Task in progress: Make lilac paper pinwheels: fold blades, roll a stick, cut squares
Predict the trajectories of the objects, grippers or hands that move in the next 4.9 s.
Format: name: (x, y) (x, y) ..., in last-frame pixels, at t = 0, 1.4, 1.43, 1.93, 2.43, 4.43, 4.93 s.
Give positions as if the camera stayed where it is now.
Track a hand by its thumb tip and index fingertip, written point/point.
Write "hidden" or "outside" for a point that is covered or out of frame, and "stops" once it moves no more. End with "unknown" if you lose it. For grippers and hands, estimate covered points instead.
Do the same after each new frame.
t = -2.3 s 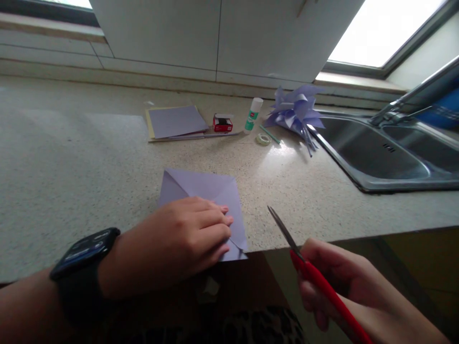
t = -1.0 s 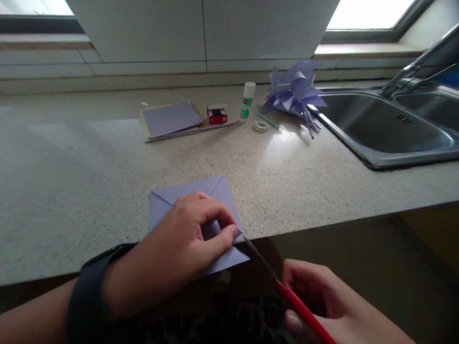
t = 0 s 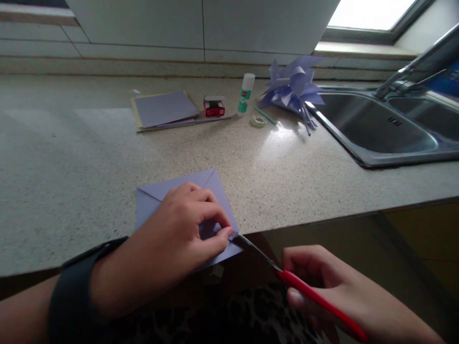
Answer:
right hand: (280, 293)/(291, 291) (278, 291)/(298, 292) (279, 291)/(299, 292) (280, 296)/(298, 293) (280, 302)/(299, 297) unknown

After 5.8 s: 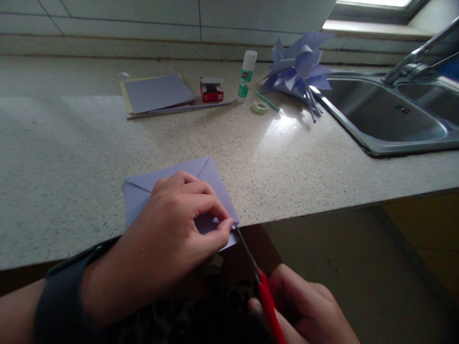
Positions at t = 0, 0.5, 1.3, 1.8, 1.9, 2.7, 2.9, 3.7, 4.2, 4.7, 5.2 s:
red-handled scissors: (263, 281) (262, 281) (259, 281) (256, 281) (256, 281) (256, 281) (260, 283) (267, 182) (255, 182) (250, 179) (268, 171)
creased lilac paper square: (180, 199) (180, 199) (180, 199) (180, 199) (180, 199) (180, 199) (181, 199) (183, 213) (181, 206) (183, 192) (175, 168)
left hand: (231, 219)/(228, 226) (231, 221)/(228, 228) (231, 221)/(228, 228) (230, 221)/(228, 228) (231, 221)/(228, 228) (229, 219)/(227, 225) (230, 219)/(227, 226) (224, 205)/(219, 212) (225, 206)/(217, 200) (211, 191)/(212, 177) (176, 215)/(183, 227)
right hand: (250, 299)/(276, 319) (257, 296)/(276, 314) (251, 294)/(271, 313) (243, 292)/(264, 311) (244, 291)/(263, 310) (245, 292)/(259, 308) (248, 294)/(265, 311) (231, 209)/(248, 200) (220, 212)/(239, 199) (219, 204)/(237, 197) (241, 187)/(255, 189)

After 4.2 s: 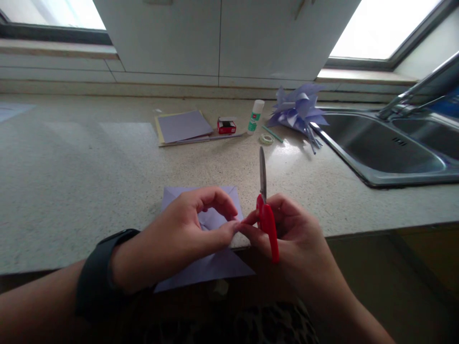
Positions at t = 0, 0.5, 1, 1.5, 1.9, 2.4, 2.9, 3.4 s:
red-handled scissors: (265, 208) (260, 205) (275, 200) (295, 237) (306, 246) (285, 267) (278, 276) (272, 285)
creased lilac paper square: (207, 224) (208, 212) (205, 195) (223, 199) (224, 198) (225, 198) (222, 197) (217, 197)
left hand: (241, 226)/(234, 221) (229, 213)/(230, 201) (203, 231)/(208, 241) (177, 203)/(184, 217) (159, 181)/(178, 178) (224, 265)/(223, 250) (228, 253)/(224, 253) (229, 243)/(224, 250)
right hand: (237, 231)/(252, 221) (236, 224)/(250, 219) (253, 211)/(264, 213) (273, 249)/(286, 255) (285, 254)/(287, 257) (271, 283)/(279, 289) (268, 291)/(277, 303) (261, 307)/(275, 311)

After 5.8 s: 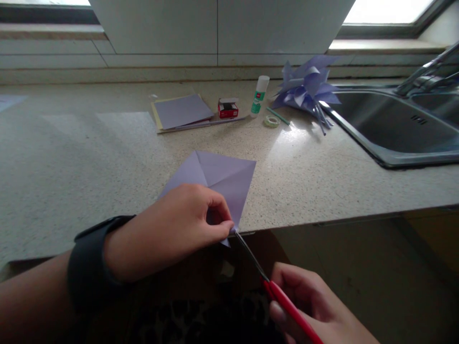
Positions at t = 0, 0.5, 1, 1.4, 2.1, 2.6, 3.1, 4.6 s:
red-handled scissors: hidden (268, 284) (267, 284) (266, 284) (266, 285) (268, 287) (275, 271) (277, 264)
creased lilac paper square: (209, 185) (210, 186) (210, 185) (210, 185) (210, 185) (210, 185) (212, 181) (193, 184)
left hand: (233, 225)/(230, 232) (234, 223)/(229, 230) (235, 223)/(229, 232) (234, 223)/(228, 230) (231, 224)/(228, 232) (232, 226)/(228, 233) (234, 207)/(229, 213) (237, 212)/(231, 219)

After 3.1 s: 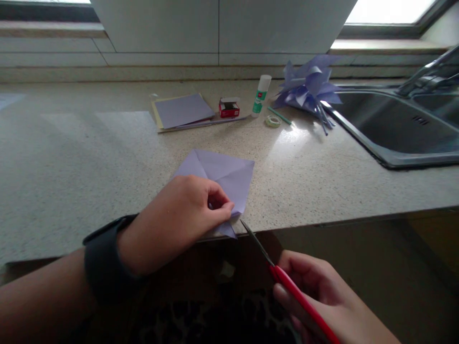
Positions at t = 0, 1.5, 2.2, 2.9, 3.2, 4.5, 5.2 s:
red-handled scissors: (278, 273) (280, 266) (279, 259) stops
creased lilac paper square: (214, 182) (194, 185) stops
right hand: (260, 293)/(281, 297) (267, 271)/(275, 276) (266, 264)/(278, 272) (264, 274)/(285, 279) (265, 273)/(284, 277) (265, 277)/(286, 281) (264, 276)/(287, 288)

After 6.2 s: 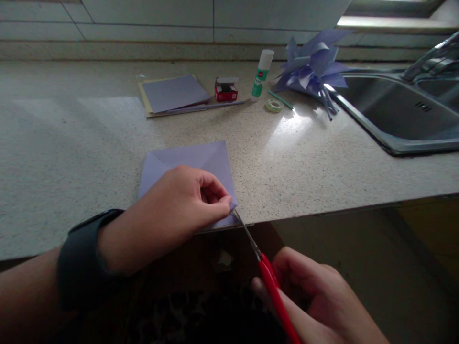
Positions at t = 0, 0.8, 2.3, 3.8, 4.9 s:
red-handled scissors: (264, 266) (262, 265) (259, 266) (253, 269) (254, 269)
right hand: (249, 274)/(270, 303) (248, 279)/(270, 303) (245, 275)/(262, 300) (240, 280)/(257, 307) (243, 281)/(258, 305)

